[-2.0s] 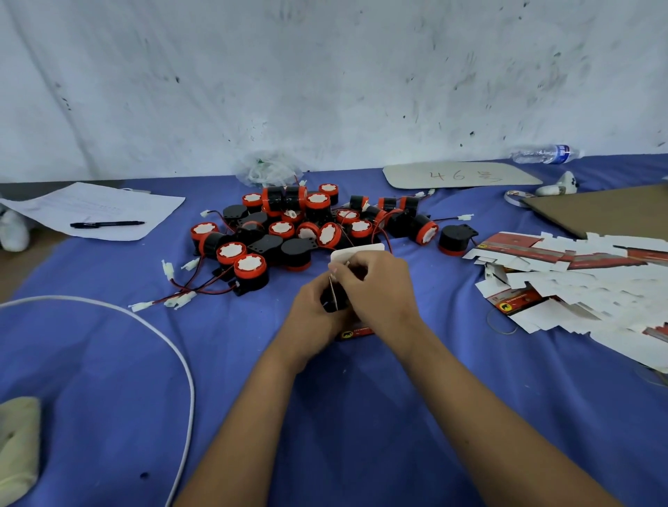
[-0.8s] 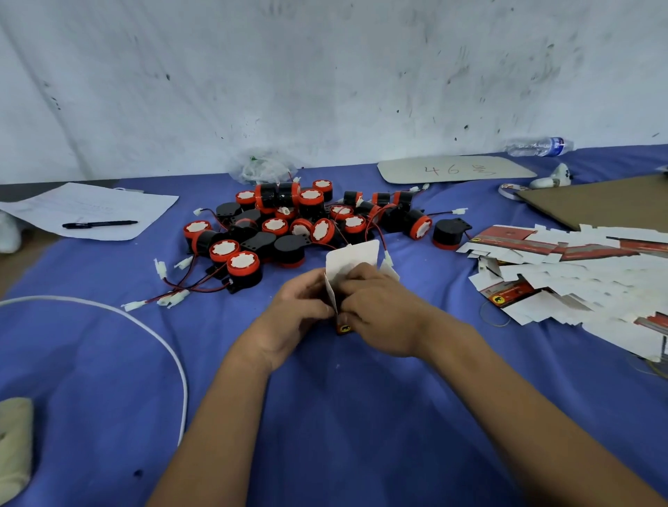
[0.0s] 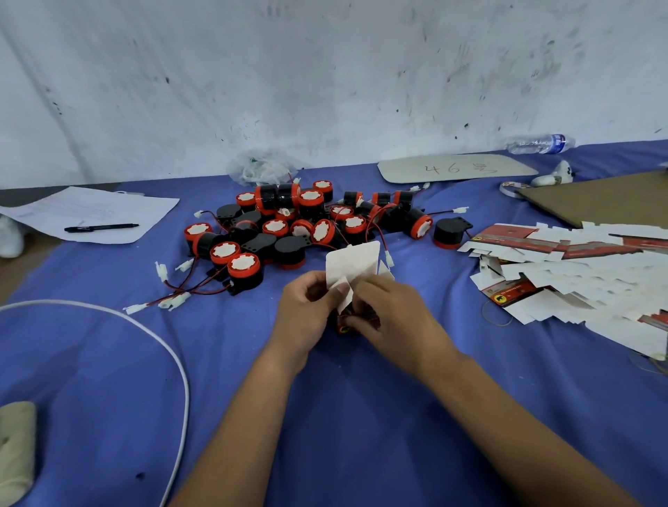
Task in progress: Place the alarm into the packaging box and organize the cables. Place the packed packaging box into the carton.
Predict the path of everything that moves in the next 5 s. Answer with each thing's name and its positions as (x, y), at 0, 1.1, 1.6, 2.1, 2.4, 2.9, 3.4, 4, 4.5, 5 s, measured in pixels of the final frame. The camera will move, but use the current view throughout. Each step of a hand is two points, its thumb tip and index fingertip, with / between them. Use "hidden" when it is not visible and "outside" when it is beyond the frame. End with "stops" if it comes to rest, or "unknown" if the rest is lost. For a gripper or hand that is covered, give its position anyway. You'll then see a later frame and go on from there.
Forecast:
red and white packaging box: (353, 284) (357, 311) (359, 309) (356, 309) (355, 307) (353, 304) (357, 300) (359, 300) (359, 297) outside
left hand: (344, 284)/(345, 275) (340, 303)/(351, 290) (348, 321)/(350, 293) (349, 329)/(347, 284) (351, 322)/(344, 284) (339, 299)/(341, 296) (340, 297)/(342, 293) (342, 313)/(351, 302) (350, 311)/(357, 301) outside
right hand: (347, 315)/(362, 311) (365, 293)/(364, 292) (351, 322)/(362, 296) (357, 300)/(350, 283) (355, 306)/(347, 284) (370, 304)/(367, 297) (374, 297)/(370, 290) (384, 307)/(365, 291) (365, 313)/(378, 303) outside

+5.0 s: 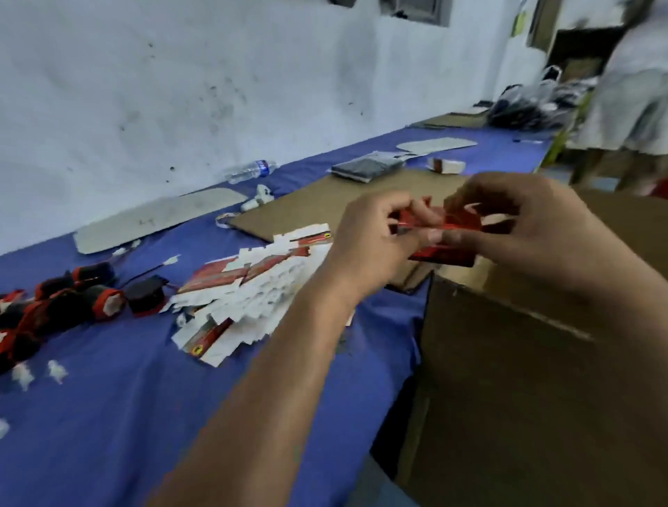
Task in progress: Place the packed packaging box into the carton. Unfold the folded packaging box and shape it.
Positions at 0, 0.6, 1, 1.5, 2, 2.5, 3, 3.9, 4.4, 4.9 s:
red and white packaging box: (438, 235) (521, 290) hidden hidden hidden hidden hidden hidden hidden hidden
red and white packaging box: (212, 279) (212, 279) (212, 279) (201, 290) (73, 327) outside outside outside outside outside
left hand: (438, 241)/(437, 230) (509, 278)/(531, 264) (283, 253)/(289, 242) (168, 307)/(162, 294) (10, 350)/(34, 340) outside outside outside outside outside
right hand: (437, 242)/(446, 216) (513, 302)/(513, 312) (369, 220)/(362, 225) (192, 311)/(209, 292) (120, 294)/(114, 324) outside outside outside outside outside

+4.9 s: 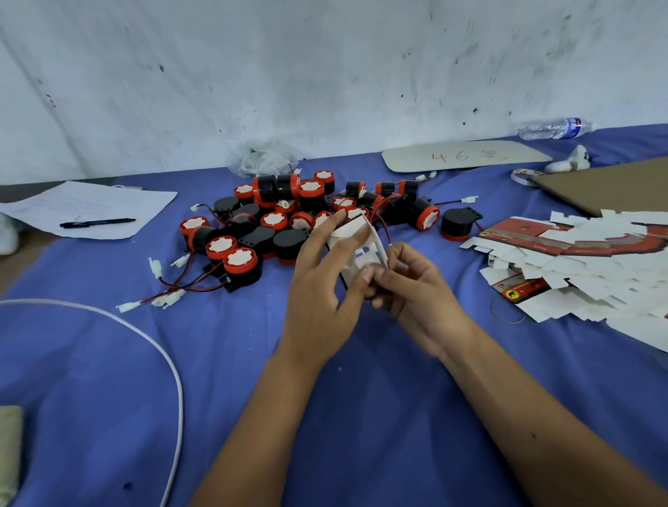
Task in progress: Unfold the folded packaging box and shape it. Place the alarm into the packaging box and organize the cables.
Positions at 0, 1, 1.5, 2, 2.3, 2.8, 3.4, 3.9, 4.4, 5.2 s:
red and white packaging box: (360, 251) (369, 273) (368, 273) (378, 274) (370, 275) (367, 266) (342, 276) (343, 274) (324, 276) (342, 298)
red and black alarm with wires: (458, 224) (458, 224) (458, 224) (458, 224) (458, 224) (458, 224) (458, 224) (429, 233) (381, 277) (310, 249)
left hand: (363, 262)/(363, 226) (374, 297)/(364, 235) (372, 298)/(356, 238) (379, 301)/(366, 241) (382, 311)/(365, 244) (365, 288)/(357, 238) (320, 283)/(326, 255) (324, 284)/(325, 260) (298, 278)/(303, 275) (311, 279)/(317, 279)
right hand: (370, 272)/(388, 273) (365, 264)/(354, 255) (362, 268)/(359, 259) (372, 269)/(382, 245) (375, 281)/(377, 255) (362, 289)/(374, 263) (399, 217)/(397, 240) (423, 256)/(426, 223) (376, 246)/(403, 270) (305, 273)/(303, 218)

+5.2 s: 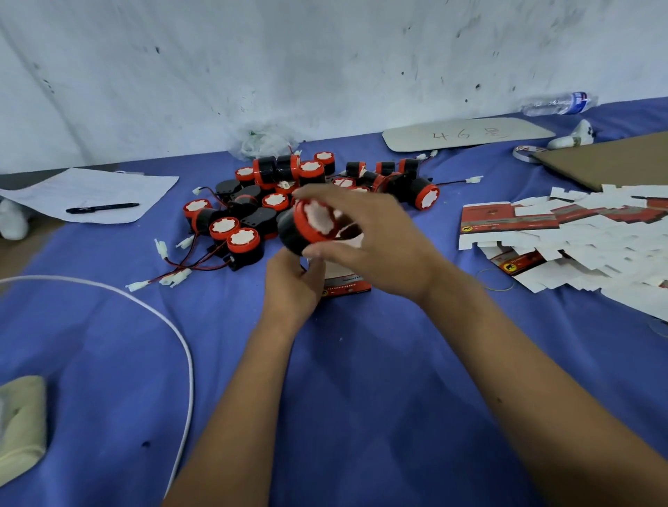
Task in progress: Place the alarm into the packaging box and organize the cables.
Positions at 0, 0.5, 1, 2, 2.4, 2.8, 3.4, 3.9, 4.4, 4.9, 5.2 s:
red and white packaging box: (342, 274) (335, 258) (342, 250) (343, 250) (347, 249) (353, 255) (349, 245) (351, 233) (362, 233) (353, 233) (361, 236)
red and black alarm with wires: (310, 225) (338, 246) (339, 256) hidden hidden (356, 255) hidden hidden hidden hidden hidden
left hand: (312, 256)/(318, 256) (314, 241)/(324, 251) (329, 245)/(327, 240) (331, 251)/(336, 260) (340, 251)/(342, 246) (346, 250)/(335, 242) (348, 248)/(341, 242) (340, 255)/(341, 248) (348, 255)/(351, 247) (344, 247)/(349, 247) (349, 252)/(354, 241)
right hand: (306, 247)/(302, 194) (337, 258)/(340, 225) (377, 235)/(382, 224) (348, 251)/(345, 241) (353, 251)/(351, 239) (368, 214)/(361, 213) (362, 238)/(350, 230) (343, 252)/(337, 254) (349, 225)/(347, 252) (335, 226)/(338, 270) (348, 227)/(344, 251)

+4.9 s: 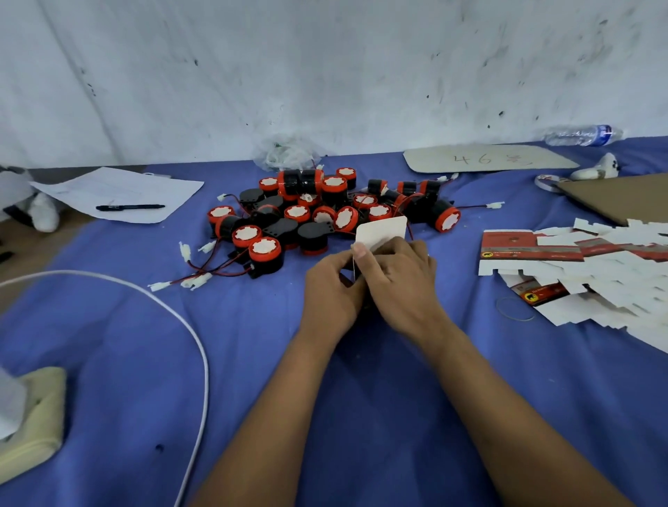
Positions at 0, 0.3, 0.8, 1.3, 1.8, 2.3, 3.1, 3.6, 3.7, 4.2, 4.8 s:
red and white packaging box: (376, 251) (383, 254) (371, 261) (372, 264) (367, 262) (367, 270) (374, 279) (377, 274) (378, 274) (380, 276) (376, 295)
left hand: (365, 264)/(370, 264) (370, 269)/(376, 259) (355, 288)/(376, 262) (354, 288)/(373, 266) (346, 285)/(368, 266) (346, 274)/(365, 271) (345, 276)/(366, 273) (349, 250)/(362, 273) (355, 249)/(367, 270) (363, 270)/(368, 261) (366, 274)/(370, 274)
right hand: (360, 244)/(358, 287) (370, 244)/(365, 267) (363, 275)/(357, 272) (362, 276)/(353, 287) (358, 292)/(350, 291) (348, 272)/(348, 271) (356, 268)/(354, 282) (357, 279)/(369, 290) (366, 274)/(381, 291) (404, 252)/(393, 258) (375, 297)/(374, 274)

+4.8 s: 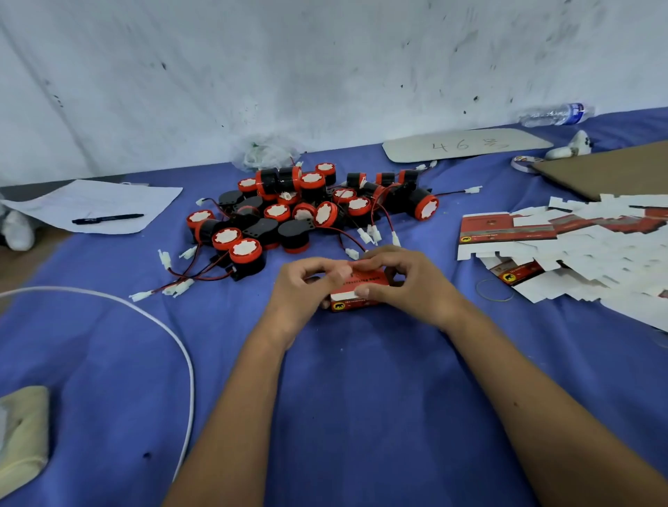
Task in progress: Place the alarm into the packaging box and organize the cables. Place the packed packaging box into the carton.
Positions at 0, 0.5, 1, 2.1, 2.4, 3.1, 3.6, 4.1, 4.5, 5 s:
red and white packaging box: (357, 287) (355, 288) (355, 283) (355, 274) (353, 272) (348, 268) outside outside hidden hidden
left hand: (346, 268)/(350, 267) (354, 294)/(354, 265) (355, 305)/(347, 248) (331, 267)/(338, 256) (339, 279)/(342, 267) (338, 277)/(343, 271) outside outside outside (537, 218)/(524, 196)
right hand: (355, 290)/(354, 267) (353, 292)/(355, 270) (355, 280)/(354, 264) (365, 270)/(366, 267) (378, 273)/(363, 269) (359, 279)/(357, 276) outside outside outside (642, 208)/(634, 208)

